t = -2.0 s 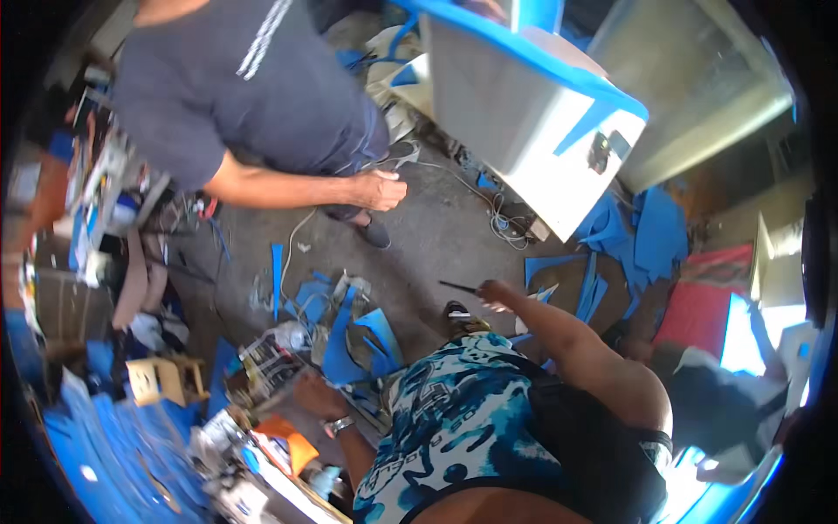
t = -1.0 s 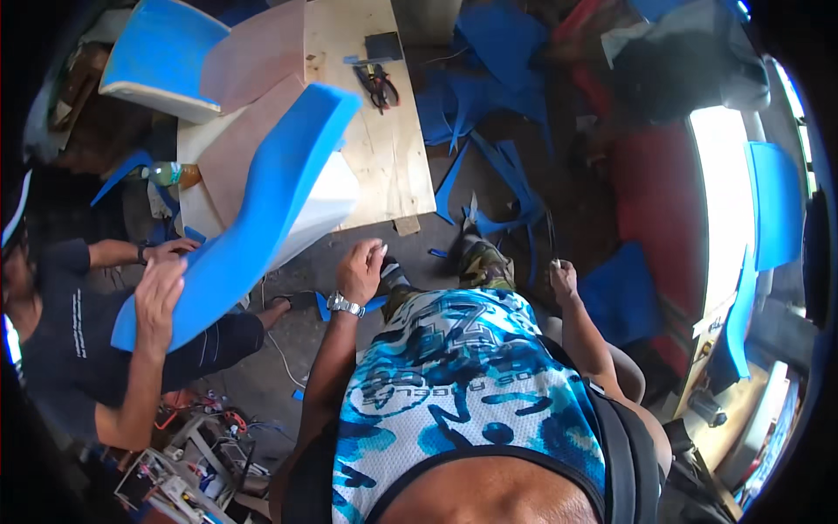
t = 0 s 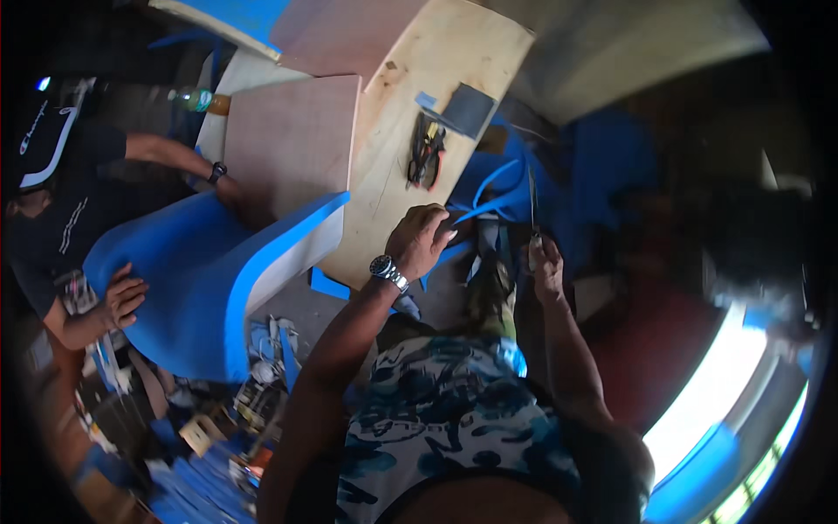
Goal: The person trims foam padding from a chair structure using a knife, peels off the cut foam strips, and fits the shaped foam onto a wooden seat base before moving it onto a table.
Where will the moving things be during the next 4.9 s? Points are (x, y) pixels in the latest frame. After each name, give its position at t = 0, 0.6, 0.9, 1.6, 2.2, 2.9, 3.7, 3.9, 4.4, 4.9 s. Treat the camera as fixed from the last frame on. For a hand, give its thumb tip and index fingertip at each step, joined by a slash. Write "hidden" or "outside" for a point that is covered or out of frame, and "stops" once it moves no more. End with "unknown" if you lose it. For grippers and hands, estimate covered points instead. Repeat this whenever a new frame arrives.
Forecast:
long-bladed knife with taped handle: (534, 223) (492, 157) (475, 159) (467, 171) (443, 183) (443, 183) (455, 151) (449, 182) (447, 178) (455, 157)
left hand: (452, 232)/(447, 214) (442, 171)/(440, 144) (434, 173)/(424, 142) (475, 172)/(448, 139) (454, 182)/(430, 149) (460, 190)/(436, 158) (465, 155)/(441, 126) (463, 180)/(438, 151) (462, 180)/(436, 151) (466, 163)/(441, 134)
right hand: (537, 241)/(532, 238) (500, 174)/(494, 174) (486, 181)/(484, 175) (475, 189)/(474, 180) (460, 202)/(456, 192) (458, 201)/(454, 192) (462, 166)/(461, 160) (461, 191)/(460, 181) (462, 189)/(459, 180) (466, 171)/(464, 162)

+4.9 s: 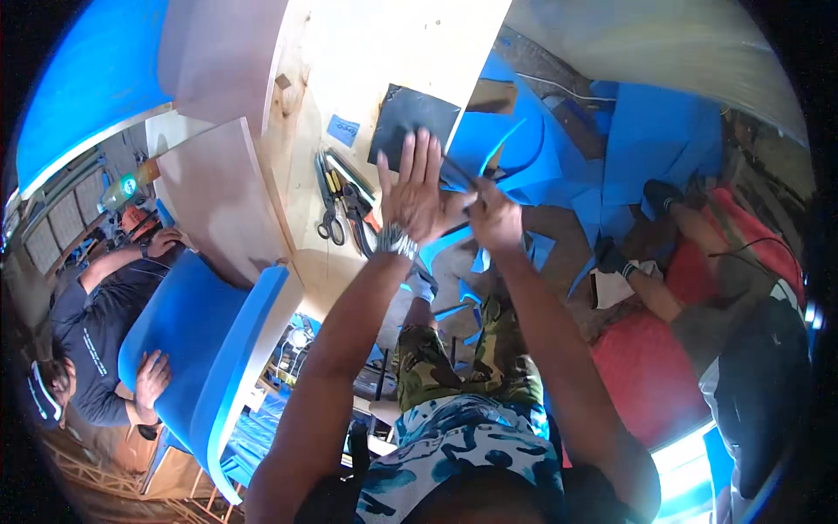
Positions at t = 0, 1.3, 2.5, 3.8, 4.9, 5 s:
long-bladed knife with taped handle: (460, 173) (411, 172) (444, 166) (475, 172) (468, 309) (463, 319)
left hand: (470, 197)/(430, 140) (415, 204)/(384, 148) (455, 199)/(418, 142) (481, 186)/(445, 123) (386, 385)/(384, 382) (411, 387)/(411, 385)
right hand: (476, 197)/(474, 181) (447, 209)/(427, 179) (474, 206)/(455, 174) (490, 189)/(481, 183) (484, 306)/(489, 300) (469, 315)/(473, 311)

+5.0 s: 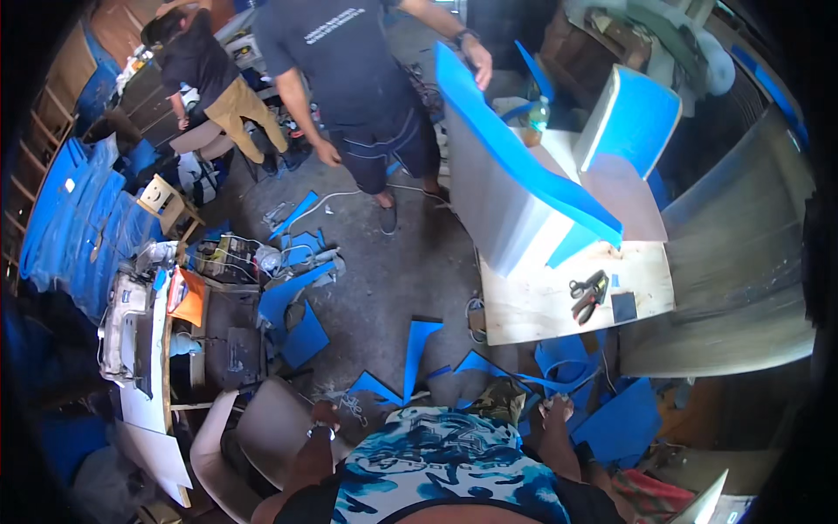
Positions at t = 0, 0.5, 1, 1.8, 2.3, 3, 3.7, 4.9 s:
long-bladed knife with taped handle: (543, 397) (525, 388) (507, 379) (429, 385) (459, 342) (498, 352) (511, 299) (527, 256)
left hand: (344, 421)/(339, 420) (359, 311)/(360, 303) (313, 286)/(310, 288) (417, 174)/(411, 183) (424, 170)/(423, 170) (415, 29)/(404, 38) (578, 157)/(558, 157) (578, 266)/(577, 250)
right hand: (557, 394)/(562, 393) (517, 416)/(518, 419) (513, 386)/(509, 388) (435, 383)/(426, 379) (453, 340)/(454, 330) (482, 341)/(481, 337) (493, 304)/(491, 295) (512, 262)/(513, 255)

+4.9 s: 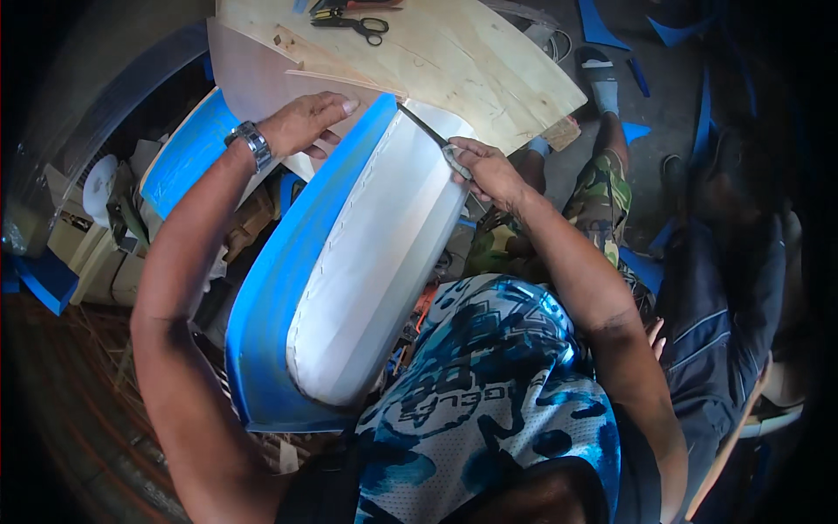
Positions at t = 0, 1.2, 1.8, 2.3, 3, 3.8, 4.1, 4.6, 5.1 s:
long-bladed knife with taped handle: (433, 136) (415, 132) (404, 176) (422, 166) (410, 165) (402, 203) (409, 200) (393, 173) (390, 190)
blue foam padding sheet: (275, 295) (334, 202) (327, 213) (284, 275) (292, 265) (282, 268) (281, 261) (269, 258) (273, 269)
left hand: (357, 101)/(349, 102) (395, 104)/(372, 99) (391, 105)/(368, 101) (347, 120)/(324, 138) (380, 130)/(355, 130) (374, 126)/(352, 125) (357, 115)/(320, 150) (356, 141)/(327, 140) (355, 138)/(328, 142)
right hand: (460, 155)/(451, 147) (428, 142)/(418, 148) (427, 186)/(417, 186) (443, 192)/(442, 174) (424, 184)/(425, 173) (423, 226)/(419, 204) (434, 226)/(428, 204) (415, 191)/(410, 173) (410, 209)/(410, 195)

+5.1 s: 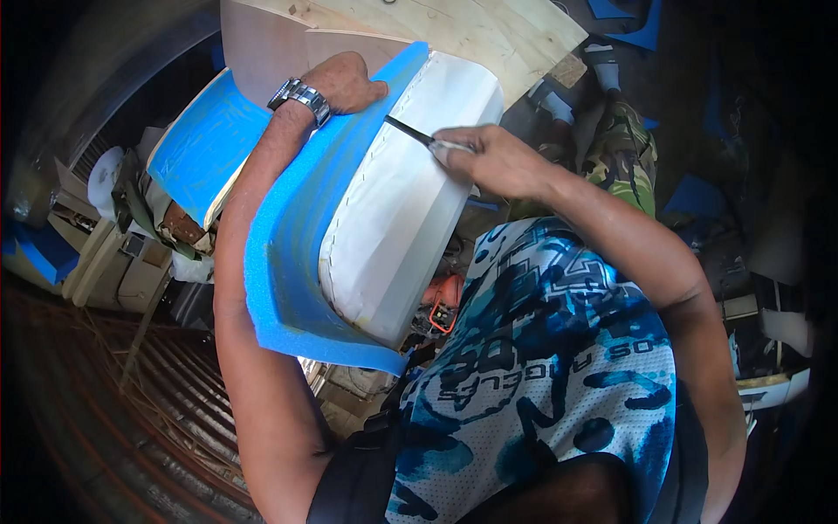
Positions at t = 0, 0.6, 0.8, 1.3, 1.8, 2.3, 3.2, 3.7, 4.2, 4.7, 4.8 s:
long-bladed knife with taped handle: (422, 136) (429, 149) (408, 135) (393, 154) (381, 179) (381, 183) (369, 228) (368, 214) (346, 237) (353, 245) (345, 240)
blue foam padding sheet: (288, 229) (283, 218) (261, 212) (266, 229) (260, 224) (261, 223) (257, 222) (265, 218) (249, 230) (255, 230) (255, 226)
left hand: (381, 88)/(351, 95) (370, 99)/(322, 119) (352, 102)/(315, 104) (339, 108)/(313, 109) (337, 104)/(310, 107) (312, 157)/(281, 148) (311, 154)/(278, 144) (236, 222)/(233, 186) (263, 239)/(230, 247) (246, 246)/(237, 246) (248, 242)/(242, 247)
right hand: (446, 153)/(441, 145) (467, 171)/(455, 152) (438, 153)/(432, 133) (425, 171)/(416, 154) (413, 200)/(402, 179) (411, 201)/(398, 180) (414, 243)/(385, 218) (414, 228)/(388, 208) (391, 243)/(364, 226) (389, 250)/(367, 231) (386, 247)/(363, 230)

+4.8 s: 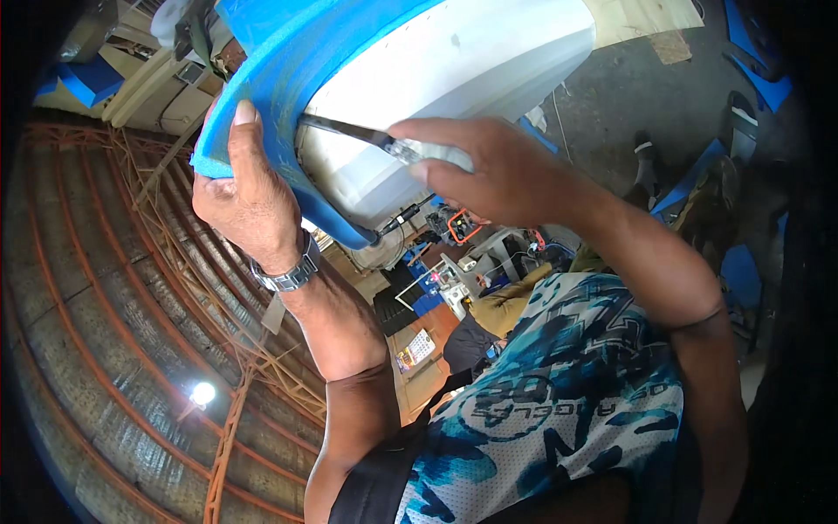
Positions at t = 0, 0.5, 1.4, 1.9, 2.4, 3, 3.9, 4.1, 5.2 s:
long-bladed knife with taped handle: (375, 138) (359, 152) (370, 156) (341, 179) (364, 184) (435, 125) (516, 93) (571, 89) (653, 138)
blue foam padding sheet: (268, 89) (264, 94) (241, 120) (212, 139) (213, 136) (382, 124) (401, 34) outside outside
left hand: (243, 110)/(242, 112) (236, 116)/(233, 119) (236, 165)/(211, 177) (202, 172)/(189, 185) (192, 170)/(175, 172) (250, 278)/(249, 234) (708, 80)/outside unknown
right hand: (423, 168)/(405, 133) (420, 179)/(388, 144) (419, 163)/(420, 161) (382, 184)/(393, 180) (408, 191)/(405, 171) (483, 156)/(481, 136) (563, 140)/(546, 90) (605, 145)/(591, 82) (629, 170)/(660, 133)

